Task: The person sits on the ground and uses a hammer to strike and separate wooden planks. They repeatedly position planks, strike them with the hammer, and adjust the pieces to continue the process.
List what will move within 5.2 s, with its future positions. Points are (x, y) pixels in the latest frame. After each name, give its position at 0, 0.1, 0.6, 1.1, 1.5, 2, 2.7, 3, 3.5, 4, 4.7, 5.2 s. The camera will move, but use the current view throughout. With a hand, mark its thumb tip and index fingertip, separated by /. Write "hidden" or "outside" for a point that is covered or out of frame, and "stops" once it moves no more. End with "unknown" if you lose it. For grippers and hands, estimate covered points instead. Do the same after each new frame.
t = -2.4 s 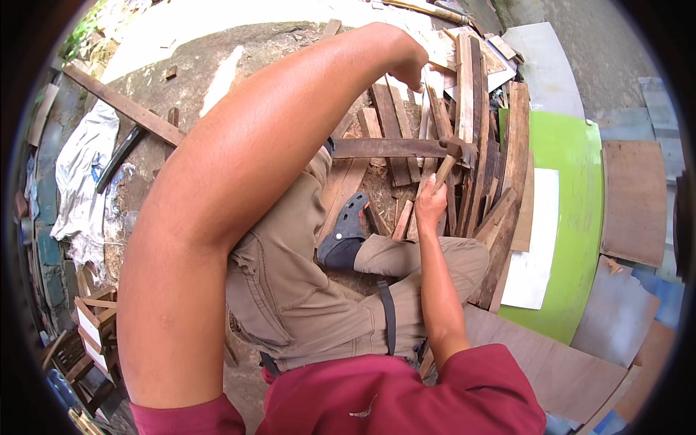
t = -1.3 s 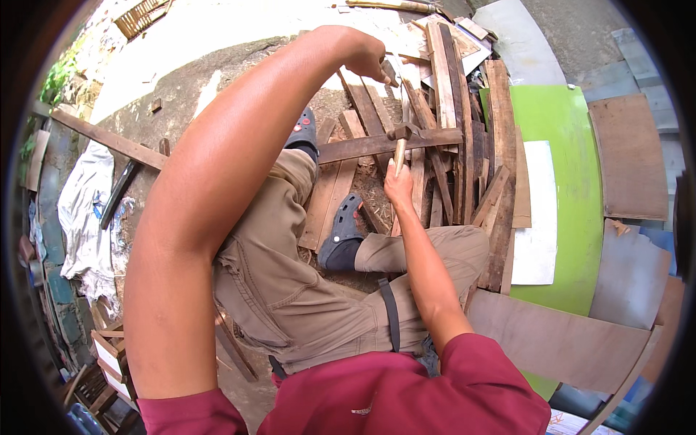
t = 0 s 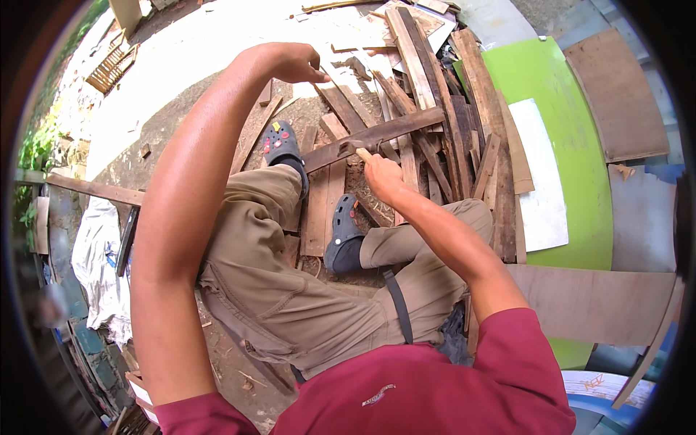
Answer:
claw hammer with wooden handle: (360, 152) (341, 157) (373, 189) (375, 194) (367, 163) (369, 184) (386, 179) (392, 176) (396, 200) (381, 214) (386, 205) (373, 200)
long dark brown wooden plank: (315, 159) (315, 159) (315, 159) (315, 159) (315, 159) (315, 159) (315, 159) (315, 159) (340, 137) (342, 132) (351, 152) (347, 154)
left hand: (330, 78)/(312, 69) (318, 72)/(299, 64) (329, 78)/(311, 68) (320, 78)/(303, 70) (320, 82)/(302, 74) (324, 88)/(305, 79) (324, 86)/(308, 76) (349, 69)/(335, 59) (338, 157)/(324, 127) (325, 149)/(320, 130) (349, 136)/(332, 152) (346, 135)/(335, 154)
right hand: (371, 170)/(375, 168) (366, 170)/(370, 169) (378, 198)/(388, 202) (383, 185)/(376, 187) (371, 168)/(365, 168) (372, 187)/(362, 191) (377, 182)/(376, 190) (372, 180)/(373, 187) (378, 203)/(377, 207) (366, 215)/(365, 220) (373, 213)/(375, 218) (361, 211)/(365, 215)

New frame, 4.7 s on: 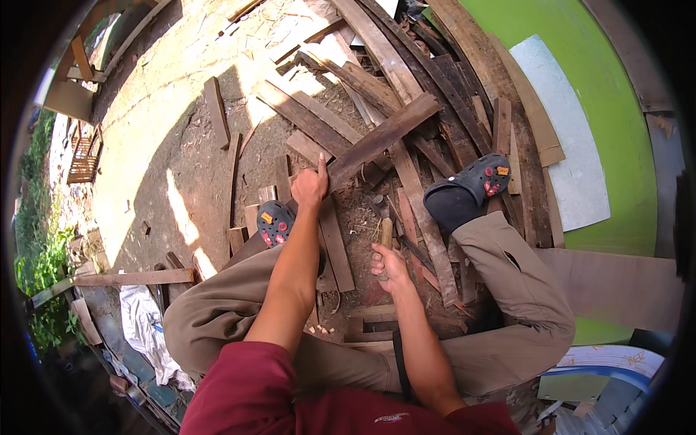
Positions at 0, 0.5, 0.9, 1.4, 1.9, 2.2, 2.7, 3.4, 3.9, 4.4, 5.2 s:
claw hammer with wooden handle: (387, 229) (371, 230) (393, 230) (374, 228) (341, 193) (363, 236) (390, 230) (350, 198) (385, 203) (383, 204) (346, 212)
right hand: (374, 244)/(378, 248) (360, 247)/(365, 249) (381, 246)/(382, 250) (369, 241)/(371, 244) (339, 237)/(342, 234) (354, 268)/(357, 265) (383, 241)/(387, 245) (357, 220)/(358, 221) (368, 226)/(375, 232) (376, 214)/(386, 215) (352, 224)/(366, 221)

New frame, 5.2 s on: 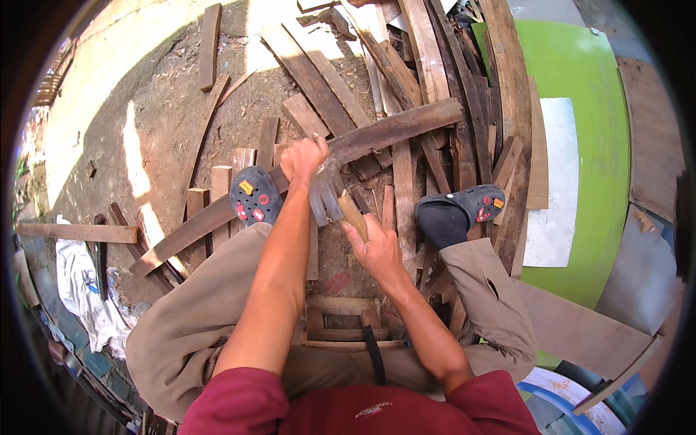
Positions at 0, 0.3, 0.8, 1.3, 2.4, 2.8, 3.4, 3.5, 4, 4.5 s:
claw hammer with wooden handle: (345, 207) (412, 193) (391, 184) (394, 176) (415, 130) (410, 129) (399, 147) (401, 149) (395, 170) (419, 169)
long dark brown wooden plank: (326, 153) (327, 153) (325, 151) (326, 152) (327, 151) (327, 148) (308, 164) (307, 165) (320, 152) (322, 149)
left hand: (319, 136)/(311, 152) (320, 135)/(311, 151) (318, 134)/(310, 150) (318, 133)/(311, 150) (359, 146)/(346, 151) (366, 144)/(346, 150) (349, 145)/(338, 138) (353, 147)/(342, 139) (324, 135)/(310, 147) (322, 133)/(310, 143)
right hand: (352, 223)/(363, 220) (407, 209)/(389, 220) (405, 195)/(378, 207) (401, 190)/(374, 208) (411, 141)/(402, 165) (405, 142)/(395, 157) (394, 162)/(386, 178) (395, 162)/(386, 178) (393, 183)/(382, 206) (406, 183)/(385, 199)

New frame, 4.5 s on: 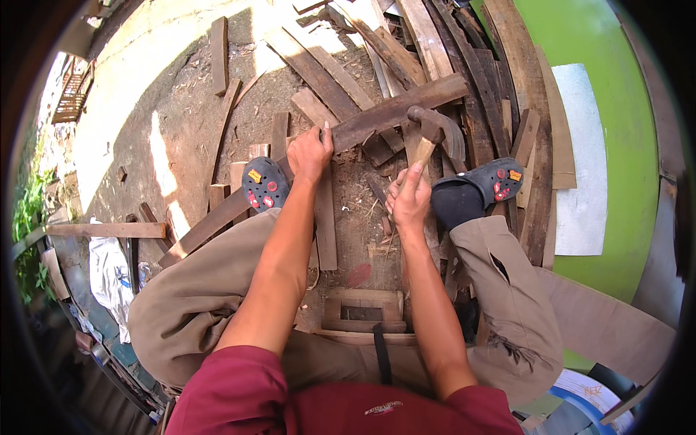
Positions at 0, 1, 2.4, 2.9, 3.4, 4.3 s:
claw hammer with wooden handle: (424, 150) (388, 183) (385, 132) (404, 123) (392, 132) (393, 134)
right hand: (411, 165)/(393, 185) (385, 198)/(379, 215) (402, 85)/(417, 96) (423, 77)/(430, 95) (422, 80)/(419, 92) (422, 72)/(427, 83)

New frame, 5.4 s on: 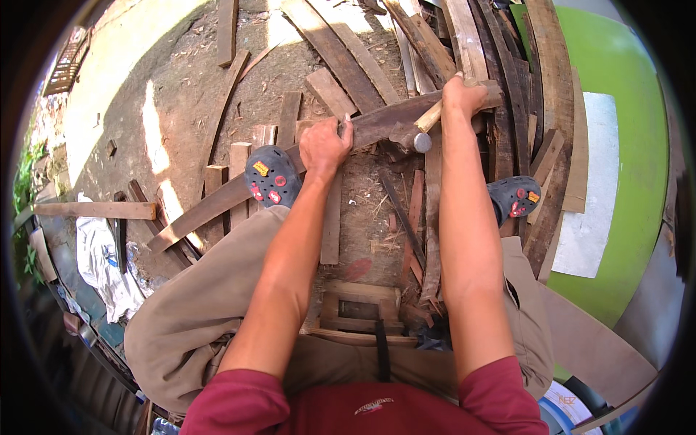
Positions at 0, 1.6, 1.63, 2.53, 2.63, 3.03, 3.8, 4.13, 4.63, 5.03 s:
claw hammer with wooden handle: (428, 120) (422, 154) (416, 164) (394, 224) (393, 223) (418, 207) (435, 196) (441, 172) (451, 154) (435, 136)
left hand: (349, 119)/(335, 129) (348, 121)/(334, 131) (348, 122)/(334, 132) (358, 119)/(341, 127) (359, 119)/(342, 126) (358, 120)/(341, 126) (351, 122)/(337, 129) (352, 121)/(337, 128) (348, 120)/(334, 123) (365, 119)/(348, 108)
right hand: (459, 73)/(473, 83) (483, 128)/(475, 138) (481, 130)/(473, 143) (396, 243)/(402, 244) (390, 239)/(399, 244) (395, 226)/(402, 232) (405, 200)/(401, 205) (415, 182)/(416, 188) (431, 171)/(432, 178) (425, 160)/(432, 167)

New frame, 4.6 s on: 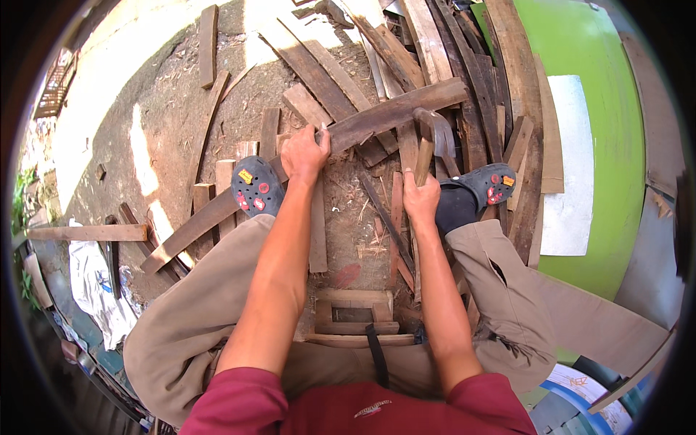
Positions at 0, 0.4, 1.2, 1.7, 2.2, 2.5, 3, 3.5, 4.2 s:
claw hammer with wooden handle: (425, 152) (409, 137) (404, 133) (375, 179) (392, 166) (358, 181) (392, 167) (357, 174) (395, 160)
long dark brown wooden plank: (327, 141) (327, 141) (313, 144) (310, 146) (314, 145) stops
left hand: (325, 129)/(313, 134) (341, 126)/(325, 118) (356, 121)/(350, 140) (309, 127)/(300, 139) stops
right hand: (407, 170)/(409, 177) (401, 161)/(409, 168) (393, 158)/(398, 162) (394, 200)/(399, 188) (406, 196)/(414, 185) (391, 200)/(394, 188) (409, 194)/(416, 188) (380, 198)/(387, 187) (404, 190)/(413, 182)

